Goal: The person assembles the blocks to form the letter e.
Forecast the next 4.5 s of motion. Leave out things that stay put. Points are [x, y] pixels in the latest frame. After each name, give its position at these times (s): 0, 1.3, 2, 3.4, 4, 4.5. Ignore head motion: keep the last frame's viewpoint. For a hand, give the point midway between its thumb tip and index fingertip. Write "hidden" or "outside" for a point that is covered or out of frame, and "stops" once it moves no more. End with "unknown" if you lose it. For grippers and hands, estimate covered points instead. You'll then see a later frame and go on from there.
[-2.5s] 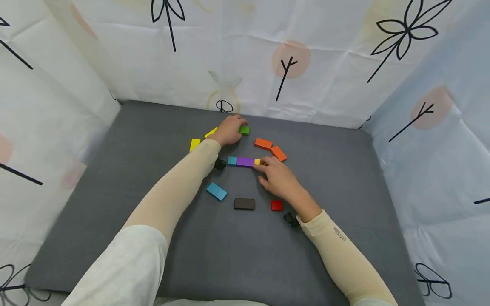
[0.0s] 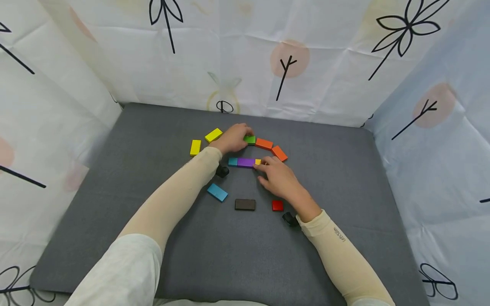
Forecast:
bright yellow block: [214, 135] [214, 135] hidden [215, 135] [223, 136] [227, 137]
left hand: [249, 139] [249, 140] [233, 126] [217, 133] [225, 134] [229, 135]

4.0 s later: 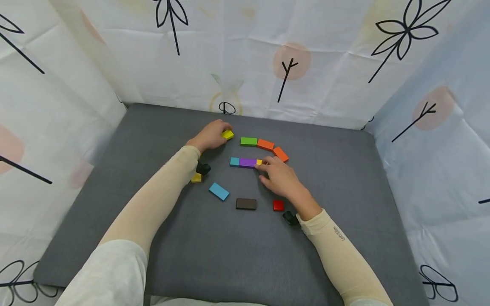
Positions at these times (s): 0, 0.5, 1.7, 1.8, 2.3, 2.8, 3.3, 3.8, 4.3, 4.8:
bright yellow block: [225, 136] [229, 137] [232, 144] stops
left hand: [227, 134] [231, 136] [235, 143] [234, 143] [239, 141] [244, 140] [244, 141] [234, 132] [202, 133] [196, 145]

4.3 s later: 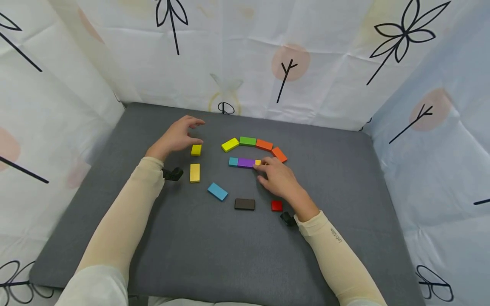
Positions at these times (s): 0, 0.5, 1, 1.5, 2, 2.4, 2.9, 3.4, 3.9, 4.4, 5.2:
bright yellow block: [197, 149] [197, 149] [198, 147] [213, 151] [221, 158] stops
left hand: [201, 133] [195, 145] [197, 147] [212, 152] [220, 157] [222, 158] [221, 159] [221, 158] [224, 147] [229, 143] [230, 142]

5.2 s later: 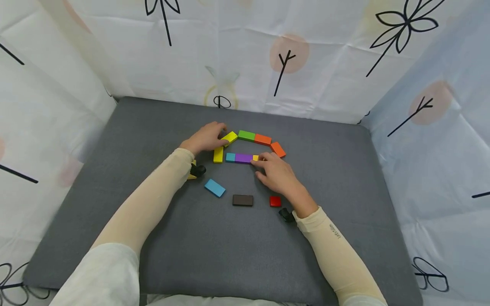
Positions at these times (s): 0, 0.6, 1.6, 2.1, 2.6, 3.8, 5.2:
left hand: [226, 137] [216, 153] [222, 152] [222, 152] [222, 152] [197, 149] [195, 168]
right hand: [253, 168] [254, 160] [249, 136] [250, 135] [254, 136] [266, 140] [258, 169]

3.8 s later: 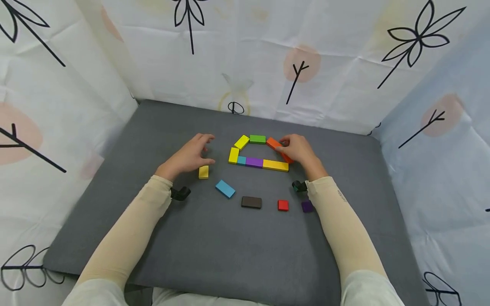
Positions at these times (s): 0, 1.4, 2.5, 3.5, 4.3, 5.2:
pale yellow block: [204, 171] [211, 167] [231, 169] stops
left hand: [212, 150] [209, 168] [230, 171] [231, 167] [225, 167] [225, 191]
right hand: [277, 145] [269, 172] [262, 171] stops

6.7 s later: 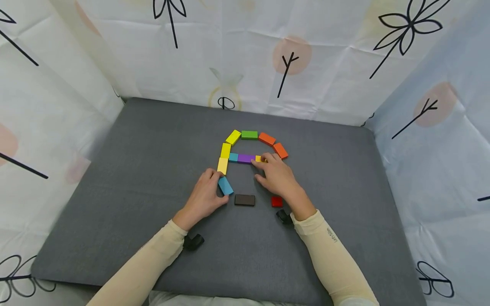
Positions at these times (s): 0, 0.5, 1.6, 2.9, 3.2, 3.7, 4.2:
left hand: [224, 187] [224, 188] [224, 187] [222, 198] stops
right hand: [252, 169] [253, 169] [252, 169] [244, 199] [240, 203] [240, 200] [240, 198]

